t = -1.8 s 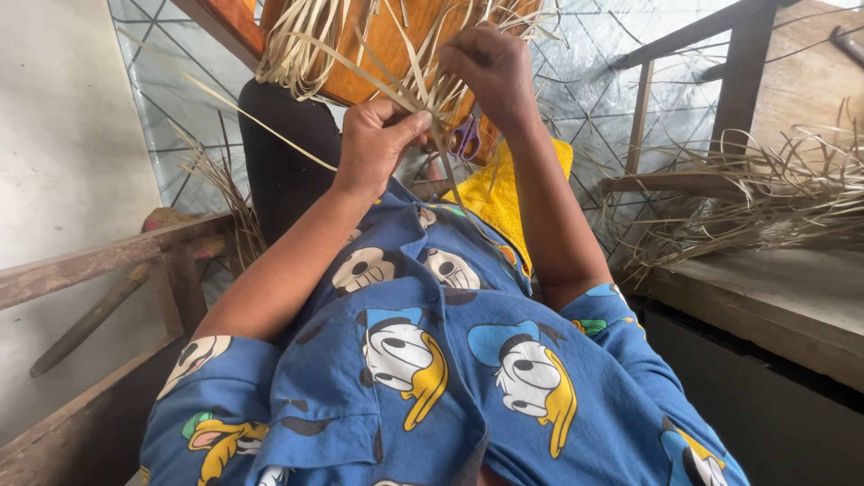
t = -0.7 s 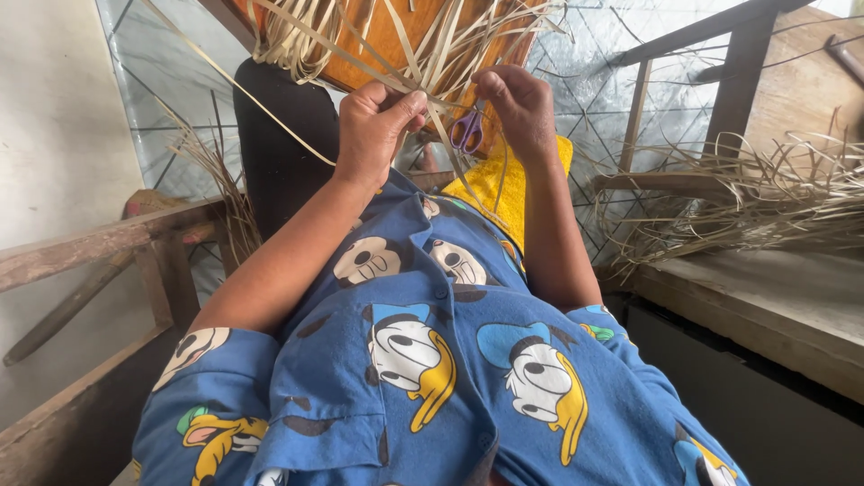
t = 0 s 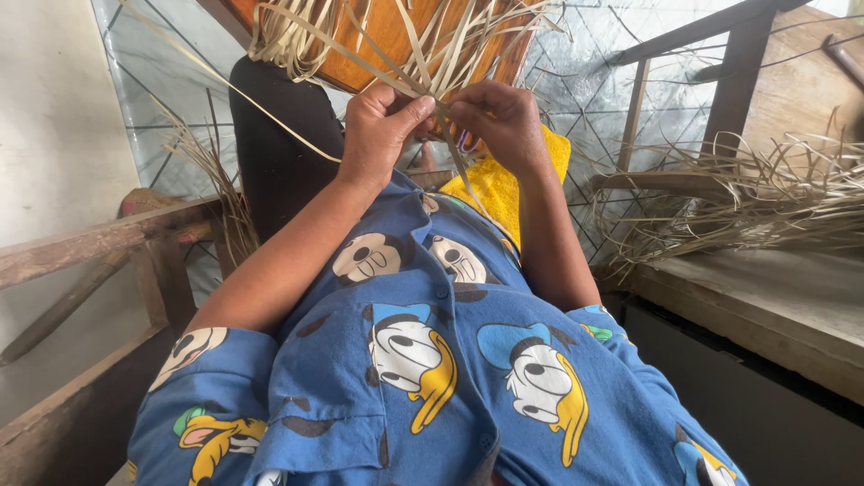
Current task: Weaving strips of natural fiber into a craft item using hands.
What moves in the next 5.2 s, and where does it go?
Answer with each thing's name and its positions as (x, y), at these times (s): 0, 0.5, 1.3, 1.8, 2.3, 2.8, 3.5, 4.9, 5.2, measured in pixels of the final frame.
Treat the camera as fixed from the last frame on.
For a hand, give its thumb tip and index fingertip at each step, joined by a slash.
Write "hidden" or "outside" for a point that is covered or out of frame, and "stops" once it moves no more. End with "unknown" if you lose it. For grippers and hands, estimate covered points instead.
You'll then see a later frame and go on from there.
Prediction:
partly woven bunch of pale fiber strips: (435, 103) (434, 105) (431, 104) (435, 86) (553, 100) (565, 77) (571, 38) (623, 60) (620, 57)
left hand: (429, 105)/(427, 106) (430, 111)/(430, 111) (438, 119)/(435, 117) (433, 93)/(430, 92) (536, 118)/(554, 102) (543, 77)/(556, 72) (552, 38)/(562, 33) (631, 3)/outside (580, 50)/(608, 45)
right hand: (454, 112)/(453, 107) (444, 111)/(447, 107) (441, 106)/(436, 95) (496, 76)/(503, 64) (776, 163)/(792, 177) (598, 98)/(606, 74) (566, 66)/(564, 57) (616, 67)/(608, 54) (616, 72)/(604, 68)

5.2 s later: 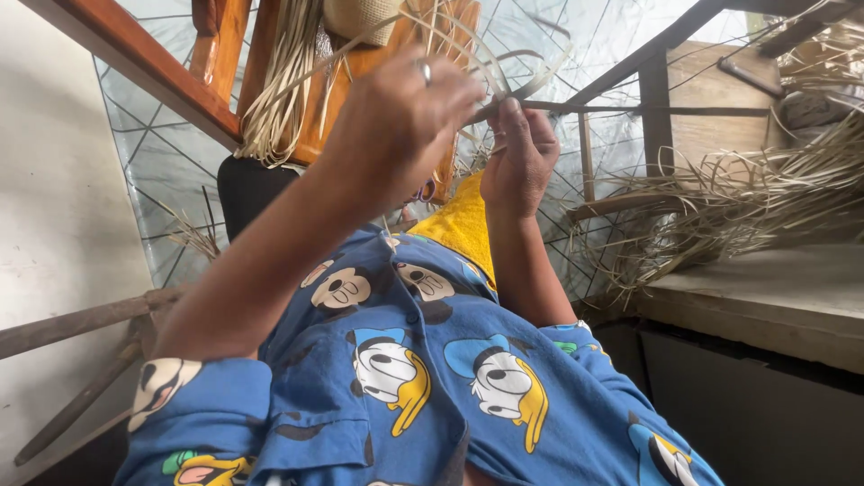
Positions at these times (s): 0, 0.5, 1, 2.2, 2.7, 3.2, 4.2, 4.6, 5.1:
partly woven bunch of pale fiber strips: (504, 100) (482, 124) (469, 130) (465, 136) (464, 134) (454, 138) (445, 140) (476, 139) (629, 125)
left hand: (459, 102)/(475, 95) (434, 121)/(457, 98) (434, 146)/(452, 128) (393, 151)/(405, 134) (431, 171)/(457, 153) (440, 152)/(436, 132) (442, 145)/(444, 105) (571, 268)/(577, 266) (413, 226)/(430, 212)
right hand: (515, 111)/(506, 110) (494, 135)/(484, 140) (475, 142)/(465, 148) (472, 136)/(461, 147) (471, 136)/(461, 146) (461, 140)/(448, 148) (447, 152)/(439, 155) (481, 145)/(480, 146) (634, 128)/(629, 113)

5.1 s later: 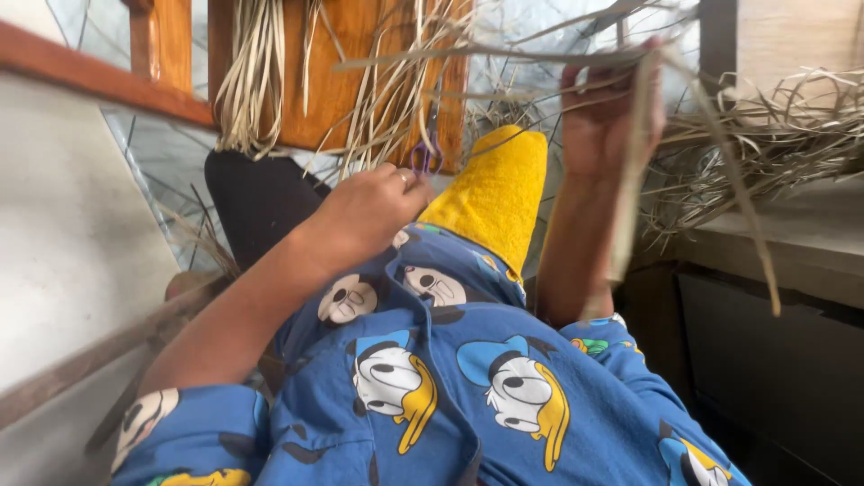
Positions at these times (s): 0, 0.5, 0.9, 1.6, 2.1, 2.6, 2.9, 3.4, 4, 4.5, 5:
partly woven bunch of pale fiber strips: (648, 54) (530, 84) (524, 89) (740, 151) (776, 207) (774, 207) (769, 204) (731, 159) (556, 92) (528, 92) (525, 88)
left hand: (405, 203)/(422, 186) (529, 173)/(559, 121) (526, 180)/(552, 138) (436, 159)/(436, 160) (403, 93)/(406, 96) (407, 101)/(399, 105) (389, 88)/(398, 99) outside (428, 38)/(431, 22) outside (484, 135)/(514, 104)
right hand: (654, 57)/(647, 39) (537, 101)/(521, 87) (541, 106)/(524, 91) (801, 174)/(798, 153) (807, 225)/(801, 216) (788, 214)/(796, 206) (776, 211)/(787, 200) (739, 159)/(750, 151) (561, 98)/(549, 90) (537, 105)/(526, 89) (530, 102)/(516, 83)

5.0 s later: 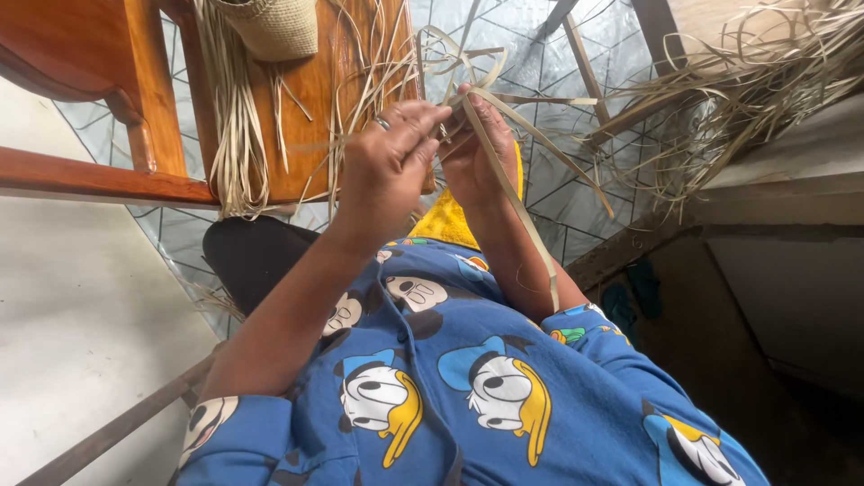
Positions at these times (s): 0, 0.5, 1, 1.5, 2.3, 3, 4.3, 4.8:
partly woven bunch of pale fiber strips: (464, 92) (460, 94) (457, 96) (456, 100) (452, 100) (442, 108) (431, 117) (427, 125)
left hand: (431, 148)/(448, 112) (444, 151)/(457, 113) (432, 143)/(456, 114) (432, 148)/(449, 114) (428, 154)/(441, 111) (416, 153)/(435, 119) (393, 151)/(420, 113) (426, 144)/(423, 133)
right hand: (479, 102)/(463, 88) (475, 106)/(461, 102) (473, 106)/(460, 98) (469, 110)/(454, 101) (467, 109)/(449, 102) (451, 115)/(444, 115) (442, 124)/(430, 122) (433, 133)/(429, 146)

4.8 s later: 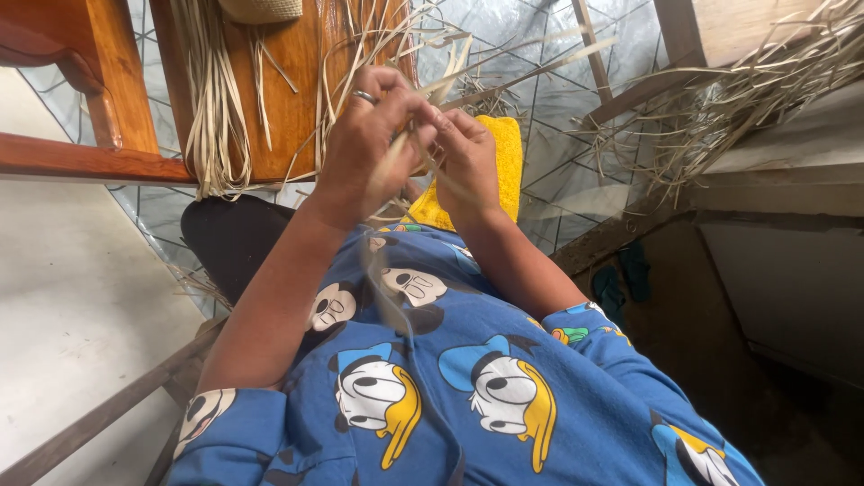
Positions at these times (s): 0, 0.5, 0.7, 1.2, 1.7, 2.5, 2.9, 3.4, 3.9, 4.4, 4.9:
partly woven bunch of pale fiber strips: (429, 108) (428, 118) (429, 118) (428, 118) (429, 120) (421, 134) (410, 139) (415, 138) (405, 135) (413, 109) (407, 120)
left hand: (429, 130)/(426, 118) (372, 88)/(387, 90) (378, 148)/(383, 126) (395, 158)/(378, 148) (384, 159)/(378, 156) (238, 122)/(241, 97) (371, 136)/(371, 106) (397, 79)/(392, 62) (388, 81)/(391, 73) (598, 219)/(587, 210) (324, 28)/(328, 50)
right hand: (435, 117)/(430, 131) (436, 119)/(428, 126) (438, 118)/(428, 127) (437, 114)/(428, 125) (437, 116)/(429, 129) (423, 144)/(416, 145) (418, 149)/(414, 154) (416, 143)/(416, 149) (412, 142)/(407, 146) (420, 107)/(421, 112) (419, 124)/(408, 125)

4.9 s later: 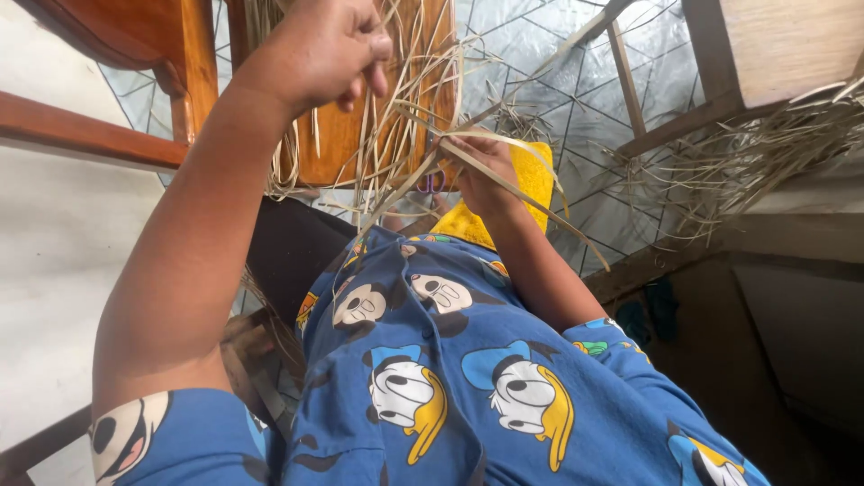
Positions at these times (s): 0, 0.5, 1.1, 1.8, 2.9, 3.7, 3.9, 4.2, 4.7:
left hand: (385, 45)/(385, 65) (361, 44)/(364, 39) (425, 128)/(415, 133) (397, 135)/(394, 137) (427, 153)/(425, 153) (426, 156)/(424, 158) (429, 158)/(427, 160) (419, 177)/(425, 160) (438, 151)/(441, 117)
right hand: (454, 141)/(443, 141) (457, 138)/(449, 135) (454, 144)/(447, 145) (454, 143)/(443, 144) (458, 146)/(455, 151) (450, 153)/(445, 163) (453, 151)/(441, 150) (448, 150)/(445, 159) (438, 158)/(439, 163)

